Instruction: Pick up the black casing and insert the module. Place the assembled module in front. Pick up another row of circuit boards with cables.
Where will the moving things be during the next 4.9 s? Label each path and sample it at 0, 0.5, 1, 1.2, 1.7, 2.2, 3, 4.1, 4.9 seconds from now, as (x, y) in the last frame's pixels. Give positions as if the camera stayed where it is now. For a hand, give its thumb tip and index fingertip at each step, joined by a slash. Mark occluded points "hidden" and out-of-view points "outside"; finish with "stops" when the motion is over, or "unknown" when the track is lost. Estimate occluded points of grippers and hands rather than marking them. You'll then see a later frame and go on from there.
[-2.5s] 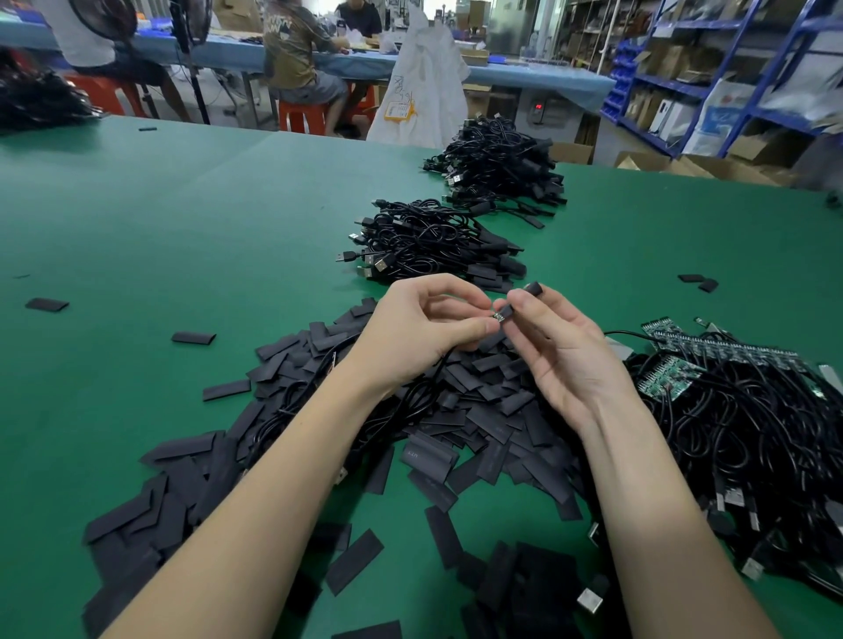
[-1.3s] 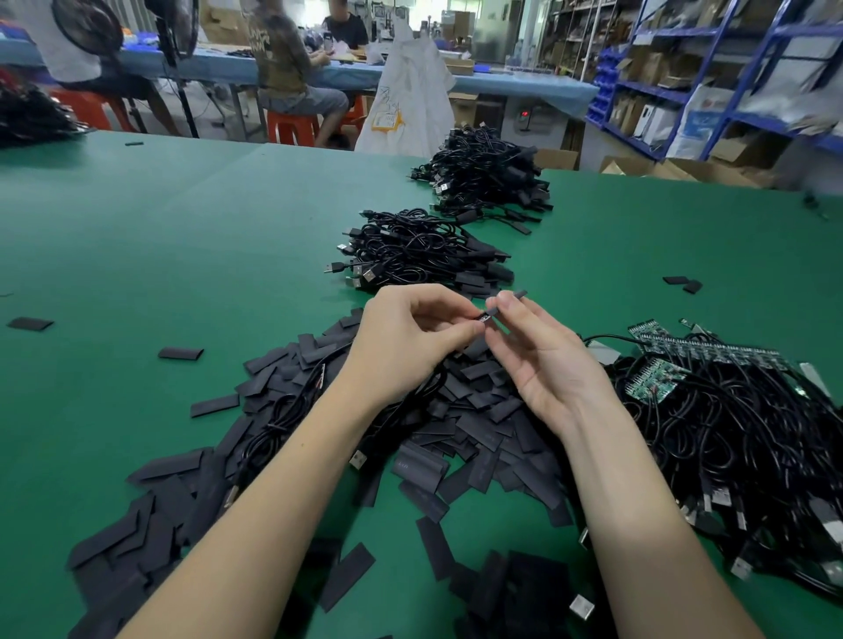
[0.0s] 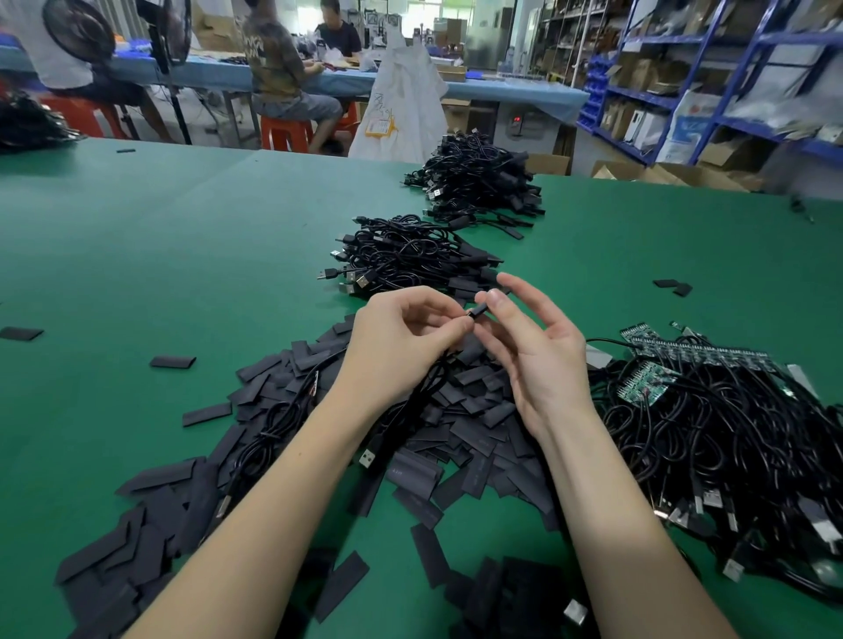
small module with black USB cable: (412, 402) (415, 400) (414, 402) (413, 402) (414, 403) (418, 402) (441, 253) hidden hidden
short row of green circuit boards with cables: (647, 383) (647, 383) (647, 383) (647, 383) (647, 383) (647, 383) (647, 383) (647, 383) (656, 329)
left hand: (468, 323)/(463, 322) (471, 320)/(468, 322) (471, 320)/(469, 321) (472, 321)/(470, 322) (473, 321)/(471, 324) (476, 341)/(468, 338) (442, 235)/(446, 234) (624, 343)/(650, 347) (633, 332)/(634, 314)
right hand: (489, 296)/(496, 277) (490, 295)/(505, 272) (488, 293)/(506, 271) (490, 293)/(499, 274) (490, 294)/(500, 276) (495, 289)/(522, 264) (571, 302)/(552, 303) (526, 349)/(532, 356) unknown

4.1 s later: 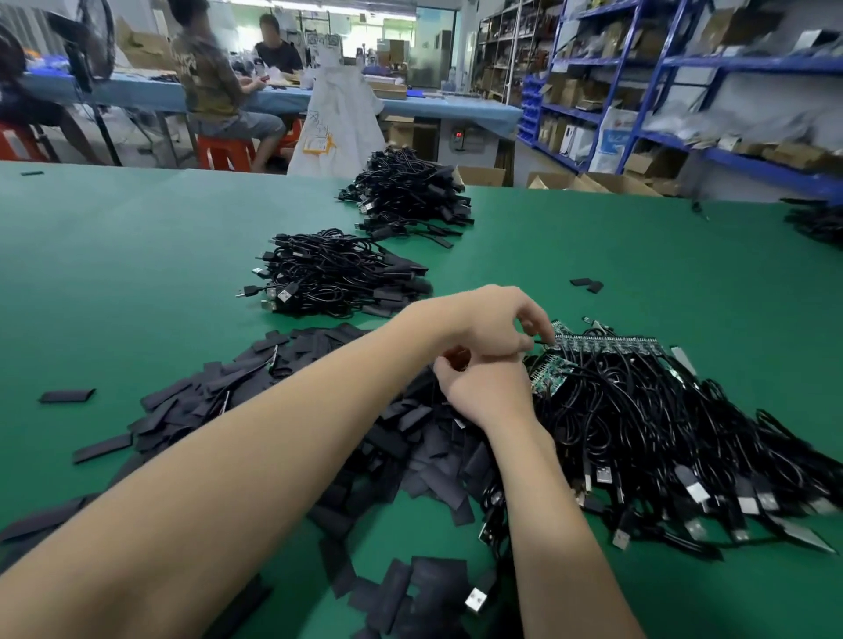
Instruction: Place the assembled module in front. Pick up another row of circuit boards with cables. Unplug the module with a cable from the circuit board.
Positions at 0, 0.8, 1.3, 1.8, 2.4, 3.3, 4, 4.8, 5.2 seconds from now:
short row of green circuit boards with cables: (551, 375) (548, 325) (511, 297) (523, 283) (468, 276) (364, 329) (347, 332) (377, 356) hidden
small module with black USB cable: hidden hidden hidden hidden hidden hidden (345, 425) (323, 425) (323, 442)
left hand: (528, 340)/(552, 342) (531, 329)/(532, 313) (512, 292)/(509, 292) (527, 296)/(538, 318) (473, 281)/(473, 305) (375, 320)/(383, 326) (361, 303)/(366, 316) (379, 333)/(375, 338) (389, 356)/(384, 356)

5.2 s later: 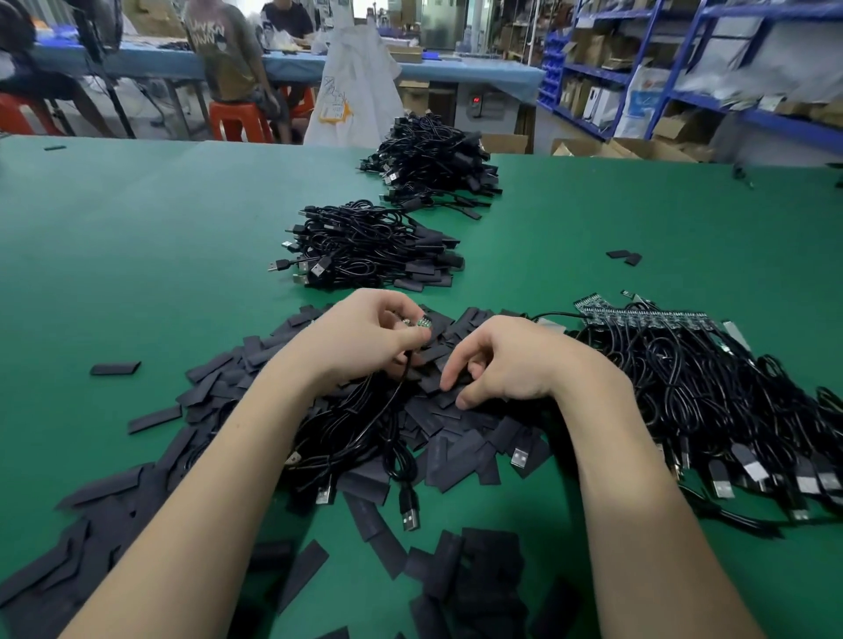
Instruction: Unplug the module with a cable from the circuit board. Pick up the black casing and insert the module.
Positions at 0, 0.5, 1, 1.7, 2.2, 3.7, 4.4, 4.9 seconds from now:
small module with black USB cable: (367, 415) (369, 416) (374, 415) (376, 415) (375, 412) (359, 400) stops
flat black casing: (461, 381) (448, 316) (447, 315) (466, 302) (480, 283) (475, 285) (464, 287) (452, 286)
left hand: (431, 329)/(426, 330) (436, 313)/(441, 319) (447, 306)/(432, 308) (436, 314)/(434, 312) (443, 315)/(443, 316) (438, 322)/(438, 310) (437, 307)/(435, 307) (436, 307)/(433, 304)
right hand: (451, 402)/(438, 388) (447, 327)/(452, 316) (439, 339)/(449, 324) (456, 318)/(460, 303) (475, 286)/(475, 273) (469, 288)/(469, 278) (458, 289)/(455, 281) (457, 273)/(462, 251)

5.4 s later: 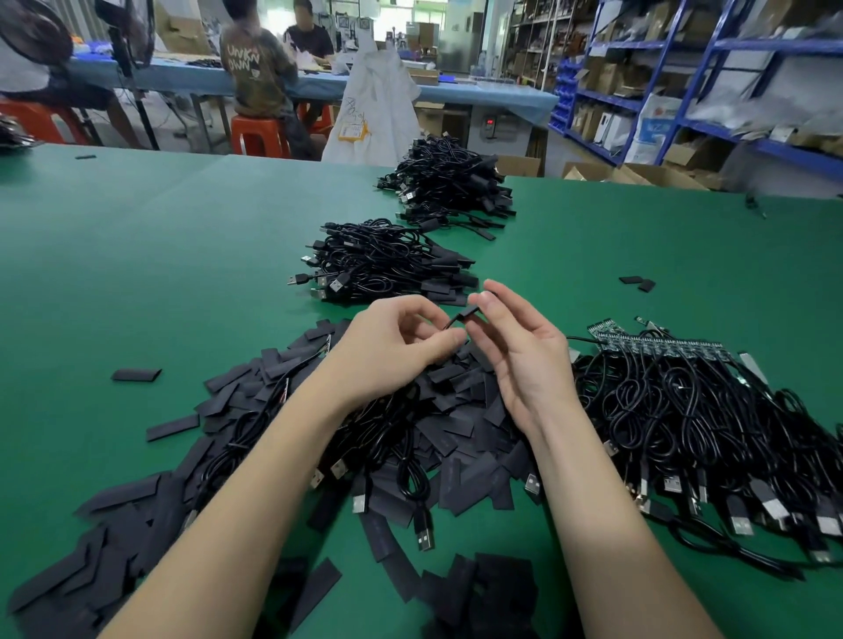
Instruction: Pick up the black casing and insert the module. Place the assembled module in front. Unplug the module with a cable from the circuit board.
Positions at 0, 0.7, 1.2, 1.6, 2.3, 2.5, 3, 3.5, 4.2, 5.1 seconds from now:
short row of green circuit boards with cables: hidden (410, 342) (410, 342) (410, 342) (414, 315) (407, 318) (392, 310) hidden hidden hidden
small module with black USB cable: (373, 416) (386, 260) (410, 247) hidden hidden hidden hidden hidden hidden hidden
flat black casing: (470, 311) (477, 240) hidden hidden hidden hidden hidden hidden hidden hidden
flat black casing: hidden hidden hidden hidden hidden hidden hidden hidden (458, 354) (452, 313)
left hand: (462, 332)/(451, 336) (439, 209)/(450, 221) (415, 255)/(422, 240) (404, 305)/(413, 307) (420, 310)/(423, 306) (415, 305)/(421, 307) (409, 298)/(408, 297) (431, 309)/(427, 310) (421, 327)/(419, 319) (437, 325)/(437, 318)
right hand: (480, 298)/(481, 286) (486, 242)/(484, 238) (464, 299)/(464, 289) (440, 334)/(428, 326) (416, 308)/(423, 303) (409, 313)/(412, 311) (418, 308)/(418, 304) (437, 311)/(443, 310) (463, 358)/(446, 357) (438, 328)/(442, 311)

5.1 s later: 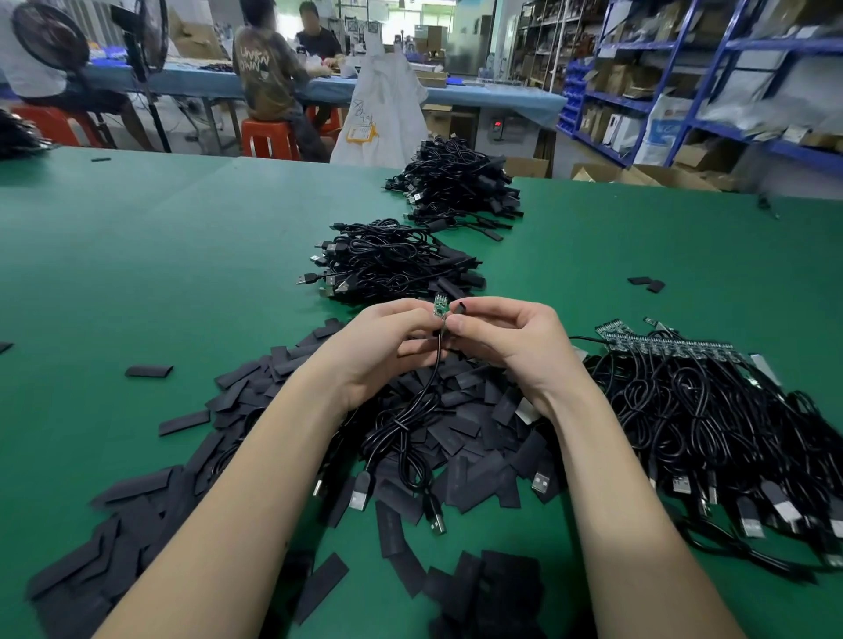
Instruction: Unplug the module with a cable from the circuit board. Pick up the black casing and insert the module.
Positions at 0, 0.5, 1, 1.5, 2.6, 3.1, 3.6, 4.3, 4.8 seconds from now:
flat black casing: (460, 311) (454, 314) (495, 296) (497, 298) (491, 302) (488, 308) (483, 308) stops
left hand: (445, 324)/(445, 316) (443, 328)/(449, 320) (462, 329)/(469, 323) (464, 327)/(475, 327) (465, 335)/(460, 331) (460, 335)/(458, 322) stops
right hand: (447, 326)/(450, 309) (440, 334)/(445, 315) (493, 303)/(487, 288) (495, 303)/(489, 291) (488, 307)/(483, 298) (486, 306)/(479, 301) (483, 307)/(474, 302) (480, 309)/(473, 305) (476, 304)/(477, 290)

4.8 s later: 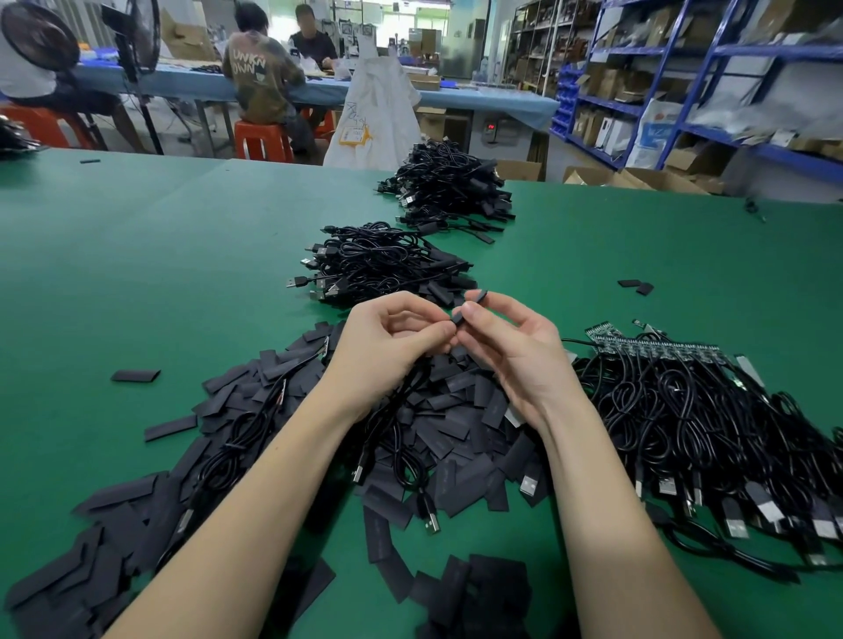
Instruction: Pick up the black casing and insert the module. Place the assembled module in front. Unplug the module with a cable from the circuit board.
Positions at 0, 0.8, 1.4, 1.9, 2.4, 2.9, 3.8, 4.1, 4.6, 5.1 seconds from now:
short row of green circuit boards with cables: hidden hidden hidden hidden (357, 340) (357, 340) (396, 324) (400, 329) (379, 332) hidden
small module with black USB cable: (390, 404) (392, 405) (396, 397) (380, 330) (409, 255) hidden hidden hidden hidden hidden
flat black casing: (469, 307) (470, 304) (464, 297) (480, 250) hidden hidden hidden hidden hidden hidden
left hand: (450, 333)/(447, 326) (454, 327)/(449, 329) (445, 324)/(446, 329) (449, 257)/(452, 282) (424, 245)/(425, 239) (363, 273)/(377, 273) (390, 302)/(388, 299) (402, 321)/(410, 319) (389, 317)/(385, 311) (435, 322)/(432, 322)
right hand: (464, 308)/(465, 294) (466, 300)/(475, 280) (464, 298)/(482, 264) (503, 292)/(499, 281) (503, 302)/(495, 294) (489, 303)/(476, 296) (394, 323)/(407, 310) (401, 329)/(401, 322) (425, 317)/(422, 312) (440, 315)/(440, 314)

